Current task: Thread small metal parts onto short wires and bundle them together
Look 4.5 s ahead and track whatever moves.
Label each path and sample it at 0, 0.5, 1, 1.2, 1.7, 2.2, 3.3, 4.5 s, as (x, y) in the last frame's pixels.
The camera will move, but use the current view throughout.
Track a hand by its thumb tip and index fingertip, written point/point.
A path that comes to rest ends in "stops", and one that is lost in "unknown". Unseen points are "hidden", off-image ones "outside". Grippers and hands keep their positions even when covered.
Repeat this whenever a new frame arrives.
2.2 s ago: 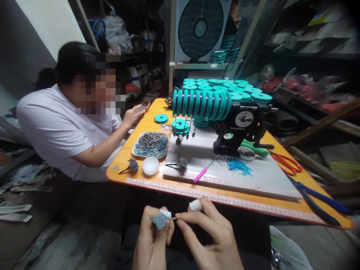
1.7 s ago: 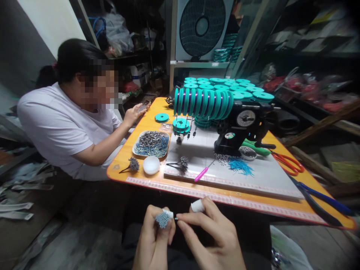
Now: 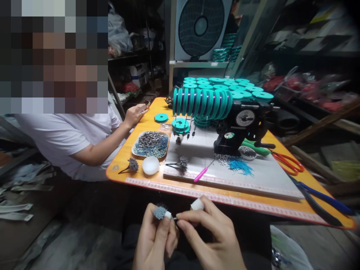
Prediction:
small bundle of light grey-blue threaded wires: (159, 213) (156, 215) (163, 220) (163, 220) (153, 212) (171, 222) (158, 208) (163, 229)
left hand: (168, 213)/(162, 229) (164, 212)/(160, 231) (167, 219)/(164, 236) (169, 219)/(166, 236) (158, 207)/(158, 219) (178, 221)/(176, 236) (167, 210)/(162, 222) (167, 223)/(165, 235)
right hand: (183, 219)/(178, 220) (184, 222)/(178, 226) (182, 223)/(177, 221) (180, 223)/(175, 227) (191, 221)/(189, 228) (177, 220)/(172, 221) (181, 225)/(174, 228) (176, 223)/(172, 227)

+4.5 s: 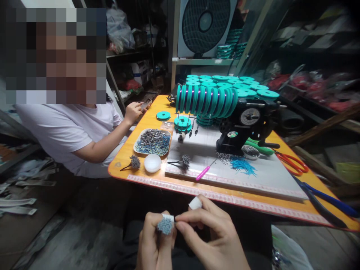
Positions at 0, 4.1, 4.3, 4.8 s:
small bundle of light grey-blue threaded wires: (165, 226) (141, 139) (146, 180) (161, 198)
small metal part with blue sleeve: hidden hidden (168, 189) (175, 208)
left hand: (169, 220)/(167, 232) (155, 154)/(152, 153) (168, 188)/(168, 185) (169, 204)/(175, 204)
right hand: (178, 221)/(174, 225) (177, 220)/(171, 228) (183, 219)/(175, 225) (190, 225)/(188, 234)

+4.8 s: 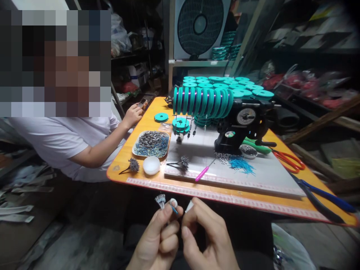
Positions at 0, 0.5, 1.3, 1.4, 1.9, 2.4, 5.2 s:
small bundle of light grey-blue threaded wires: (161, 200) (160, 201) (143, 211) (144, 216) (131, 223) (148, 209) (163, 168)
small metal part with blue sleeve: (175, 211) (178, 214) (176, 217) (177, 220) (188, 205) hidden hidden
left hand: (169, 207)/(175, 206) (175, 209)/(178, 209) (180, 215)/(175, 216) (181, 218)/(176, 219) (169, 219)/(166, 225) (167, 210)/(173, 215) (165, 166)/(169, 175)
right hand: (190, 227)/(189, 236) (192, 227)/(193, 237) (185, 222)/(180, 215) (184, 224)/(178, 216) (197, 209)/(191, 198) (186, 223)/(179, 223) (202, 216)/(202, 225)

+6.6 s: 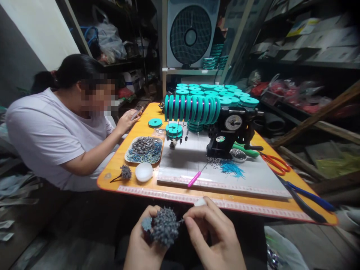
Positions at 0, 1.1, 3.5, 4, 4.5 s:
small bundle of light grey-blue threaded wires: (147, 224) hidden hidden hidden (123, 143)
bundle of dark grey beaded wires: (165, 227) (146, 227) (179, 163) stops
left hand: (179, 225)/(163, 224) (169, 220)/(159, 214) (142, 146)/(137, 149) (144, 148)/(140, 149) (141, 148)/(135, 148)
right hand: (188, 217)/(187, 226) (183, 229)/(176, 226) unknown

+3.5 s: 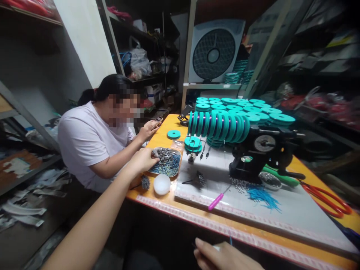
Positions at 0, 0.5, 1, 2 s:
small bundle of light grey-blue threaded wires: hidden hidden (146, 153) (174, 236)
left hand: (161, 157)/(156, 159) (163, 159)/(158, 160) (162, 159)/(156, 159) (210, 251)/(196, 247)

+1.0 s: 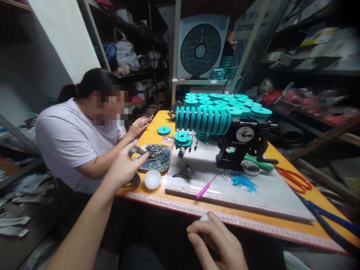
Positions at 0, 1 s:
small bundle of light grey-blue threaded wires: (134, 150) (162, 225)
left hand: (150, 155)/(145, 156) (194, 233)/(183, 232)

